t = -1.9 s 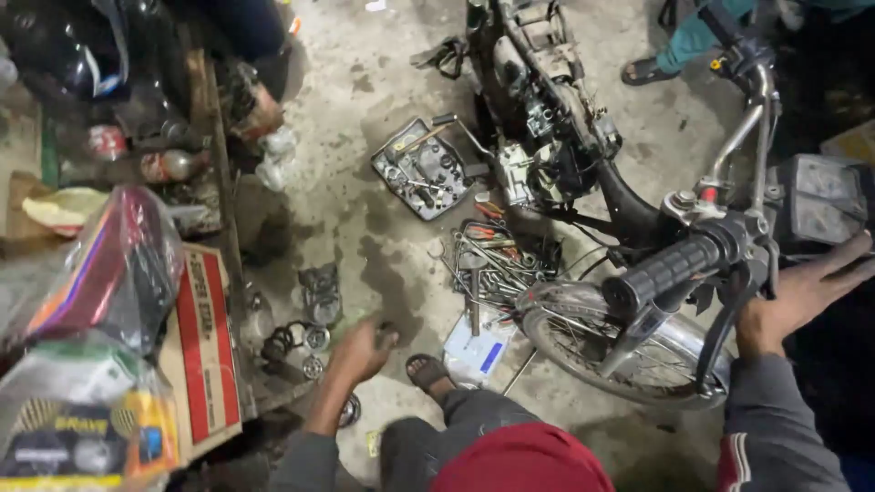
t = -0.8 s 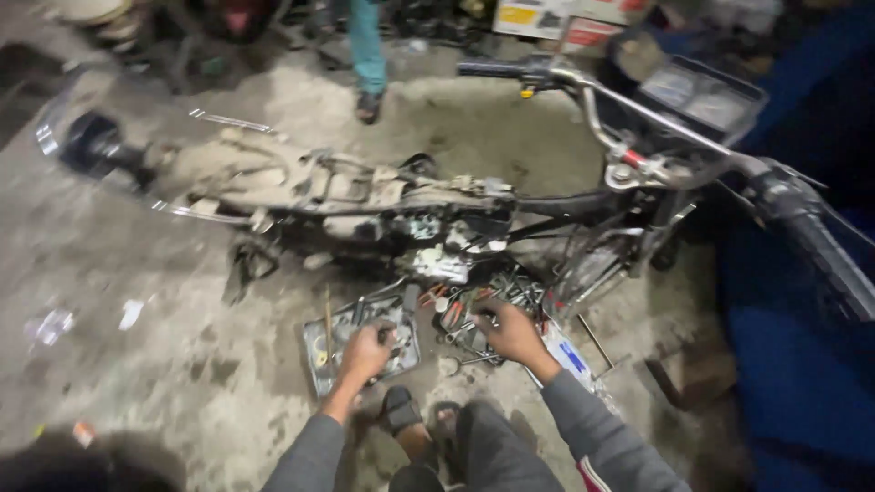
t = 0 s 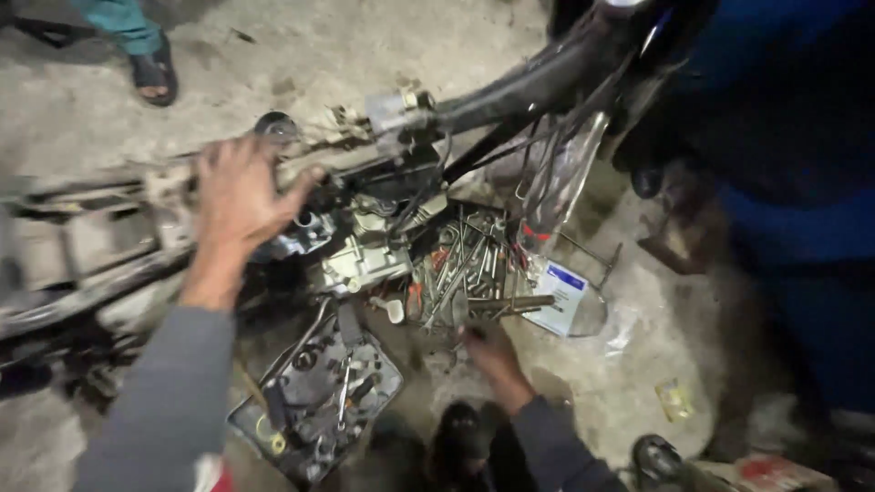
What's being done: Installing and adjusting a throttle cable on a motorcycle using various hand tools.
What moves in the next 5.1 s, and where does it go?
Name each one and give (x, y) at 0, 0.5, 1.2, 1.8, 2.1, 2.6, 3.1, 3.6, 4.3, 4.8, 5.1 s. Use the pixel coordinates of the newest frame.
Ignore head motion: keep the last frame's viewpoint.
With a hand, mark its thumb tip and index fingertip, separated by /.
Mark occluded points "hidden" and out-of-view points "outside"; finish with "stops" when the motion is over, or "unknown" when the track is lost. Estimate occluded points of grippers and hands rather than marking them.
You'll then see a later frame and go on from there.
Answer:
large T-handle socket wrench: (588, 254) (588, 254) (588, 254) (588, 254) (588, 254) (588, 254) (588, 254) (588, 254) (572, 266) (513, 299) (462, 343)
thin T-handle socket wrench: hidden hidden hidden hidden hidden (522, 288) (502, 304) (475, 298) stops
right hand: (464, 327)/(464, 329) (424, 317)/(428, 300) (432, 266)/(435, 263) (456, 336)/(453, 332) (465, 322)/(463, 321) (516, 302)/(526, 293) (514, 326)/(511, 314) (545, 284)/(545, 274) (574, 265)/(575, 258) (528, 309)/(518, 300) (460, 351)/(458, 342)

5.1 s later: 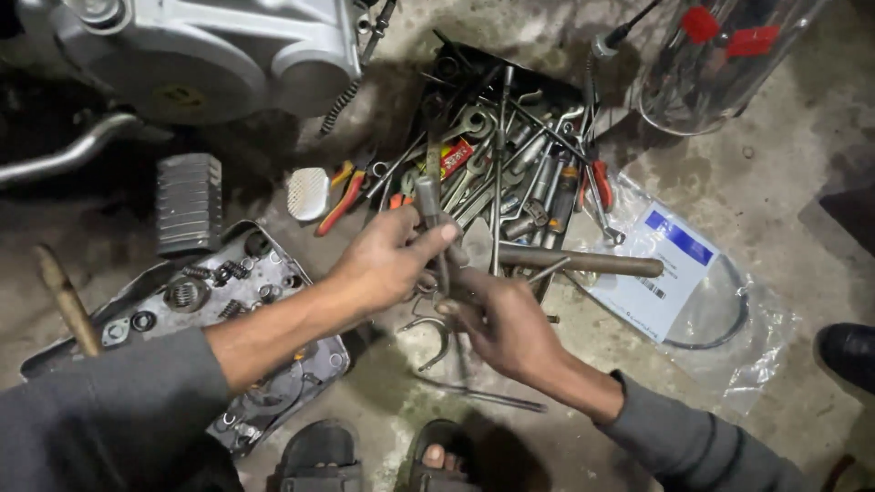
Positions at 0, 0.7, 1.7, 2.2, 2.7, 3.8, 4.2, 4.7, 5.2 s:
large T-handle socket wrench: (446, 287) (428, 300) (387, 302) (401, 294) (404, 294) (364, 286) (348, 292) (373, 294) (416, 284)
small silver ring spanner: hidden hidden (486, 191) (473, 197) (456, 198) stops
long offset ring spanner: hidden hidden hidden hidden hidden (500, 245) (495, 230) (466, 280) (437, 318)
left hand: (457, 232)/(447, 240) (432, 308)/(410, 303) (419, 315)/(410, 282) (428, 321)/(427, 276) (410, 325)/(425, 286) (423, 271)/(406, 269) (409, 253)/(383, 252) (423, 209)/(417, 218) (459, 271)/(432, 282)
right hand: (443, 309)/(441, 290) (597, 188)/(596, 177) (476, 195)/(483, 183) (465, 200)/(476, 190) (542, 196)/(546, 196) (497, 254)/(500, 242) (491, 233)/(491, 225) (448, 288)/(438, 261) (423, 327)/(412, 305)

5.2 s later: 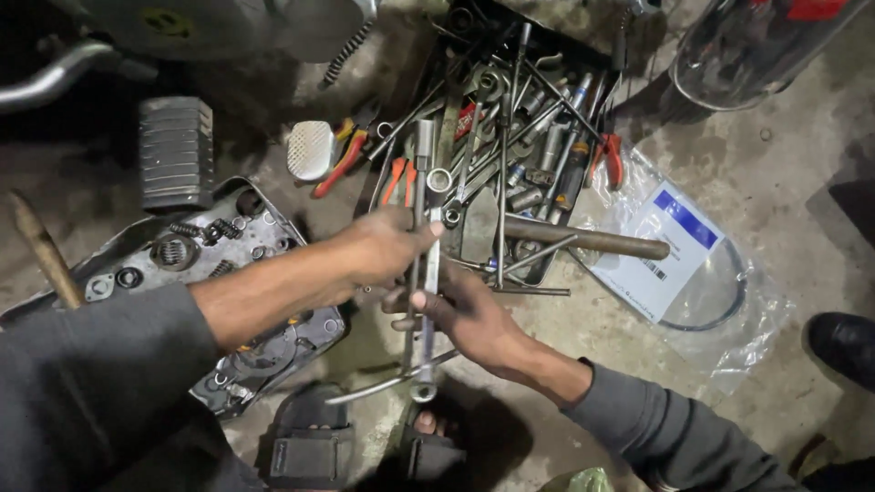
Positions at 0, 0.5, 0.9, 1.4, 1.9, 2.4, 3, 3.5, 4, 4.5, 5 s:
large T-handle socket wrench: (417, 246) (386, 212) (347, 219) (333, 222) (333, 226) (340, 228) (345, 230) (347, 234) (353, 228) (433, 231) (436, 239)
thin T-handle socket wrench: (506, 157) (506, 157) (506, 157) (506, 157) (506, 157) (495, 165) (507, 166) (544, 151) (536, 124) stops
long offset ring spanner: (431, 284) (397, 247) (350, 254) (339, 252) (345, 262) (352, 264) (359, 266) (358, 266) (364, 261) (439, 267) (461, 274)
left hand: (458, 236)/(427, 247) (414, 189)/(407, 220) (373, 221)/(360, 248) (359, 229)/(340, 236) (362, 225)/(339, 245) (365, 223)/(340, 249) (374, 229)/(345, 254) (374, 233)/(345, 253) (388, 222)/(359, 247) (415, 251)/(395, 244) (430, 214)/(423, 197)
right hand: (416, 292)/(405, 270) (467, 223)/(469, 219) (499, 206)/(502, 203) (481, 222)/(482, 221) (487, 220)/(487, 220) (484, 239)/(492, 221) (508, 245)/(514, 219) (549, 213)/(550, 186) (503, 218)/(492, 208) (428, 282)/(424, 291) (444, 293)/(423, 293)

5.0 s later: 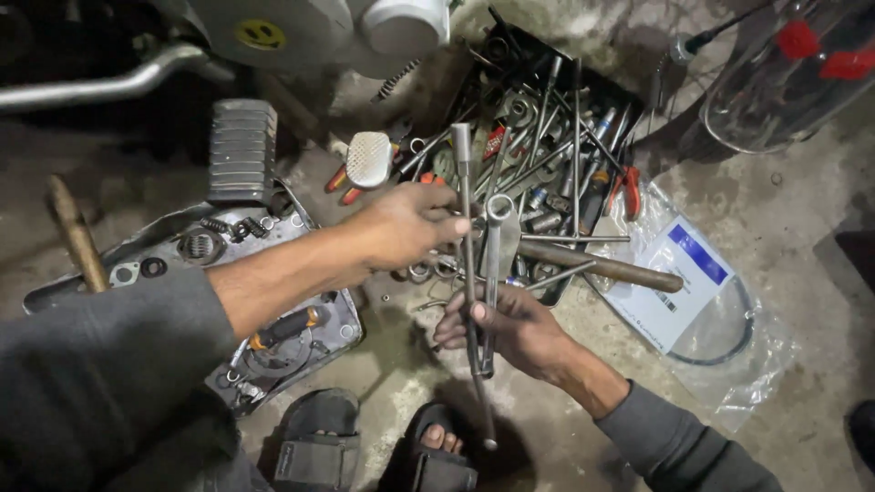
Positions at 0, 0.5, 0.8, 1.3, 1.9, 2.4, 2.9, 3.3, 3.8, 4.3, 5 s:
large T-handle socket wrench: (468, 253) (444, 266) (494, 327) (490, 357) (483, 354) (480, 356) (463, 349) (401, 281) (418, 234) (402, 251) (417, 231)
long offset ring spanner: (492, 287) (559, 230) (548, 180) (512, 182) (512, 182) (512, 182) hidden hidden hidden hidden hidden
wooden-handled hammer: (585, 262) (585, 262) (585, 262) (585, 262) (585, 262) (585, 262) (585, 262) (585, 262) (585, 262) (588, 300) (605, 297)
left hand: (470, 228)/(458, 212) (470, 266)/(448, 248) (498, 350)/(487, 348) (459, 353)/(472, 366) (466, 368)/(477, 364) (456, 353)/(453, 368) (448, 354)/(449, 368) (447, 295)/(437, 328) (432, 253)/(413, 251) (417, 245)/(400, 248) (434, 238)/(409, 246)
right hand: (470, 306)/(449, 304) (521, 237)/(520, 242) (537, 214)/(549, 189) (529, 203)/(521, 191) (522, 201)/(515, 196) (427, 227)/(434, 211) (481, 209)/(486, 185) (515, 201)/(508, 190) (546, 228)/(543, 215) (490, 238)/(500, 215) (496, 226)/(507, 230)

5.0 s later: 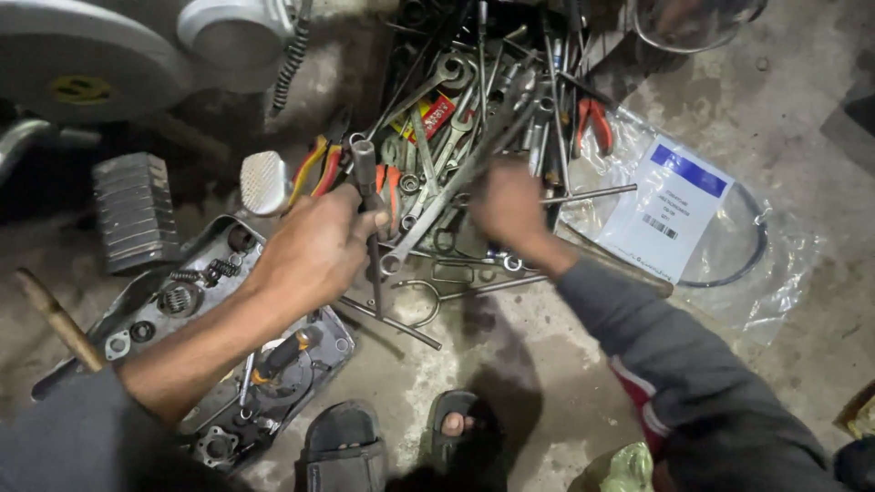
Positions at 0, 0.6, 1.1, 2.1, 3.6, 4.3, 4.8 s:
large T-handle socket wrench: (370, 225) (379, 230) (389, 230) (383, 238) (381, 248) (354, 254) (362, 248)
wooden-handled hammer: (581, 246) (581, 246) (581, 246) (560, 268) (564, 256) stops
left hand: (389, 228)/(369, 242) (391, 243)/(369, 254) (398, 236)/(377, 245) (400, 247)/(377, 262) (396, 242)/(379, 249) (391, 253)/(377, 264) (400, 248)/(389, 256)
right hand: (470, 194)/(482, 195) (495, 208)/(505, 184) (484, 232)/(476, 176) (514, 260)/(519, 221) (384, 145)/(395, 119) (441, 178)/(437, 154) (432, 165)/(430, 150)

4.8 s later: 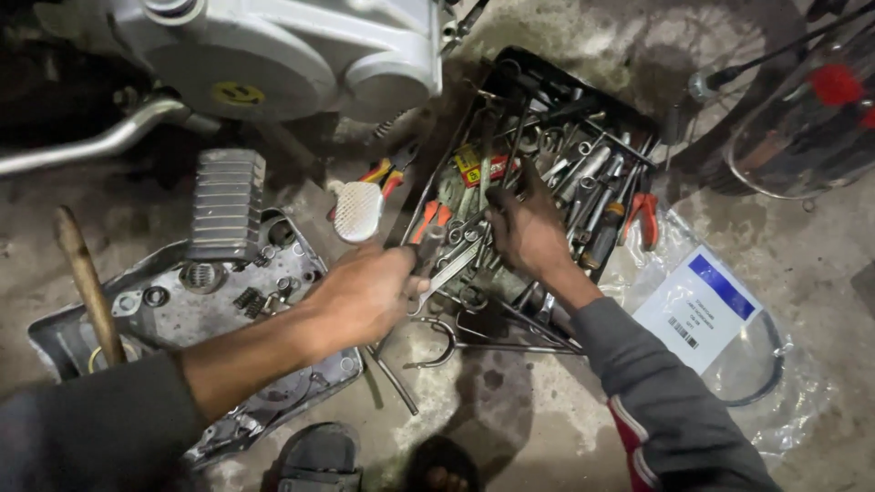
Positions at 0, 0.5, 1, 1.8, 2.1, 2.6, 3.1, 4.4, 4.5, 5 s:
large T-handle socket wrench: (406, 280) (483, 263) (499, 253) (457, 306) (461, 278) (520, 282) hidden hidden hidden hidden
chrome ring spanner: hidden hidden hidden (247, 331) (268, 341) (470, 241) hidden hidden hidden hidden
left hand: (445, 292)/(428, 295) (486, 248)/(471, 238) (382, 297)/(360, 286) (250, 385)/(236, 378) (284, 367)/(279, 354) (498, 256)/(503, 259) unknown
right hand: (486, 213)/(487, 197) (457, 322)/(460, 316) (480, 306)/(474, 292) (460, 326)/(454, 294) (458, 305)/(455, 280) (522, 320)/(519, 318) unknown

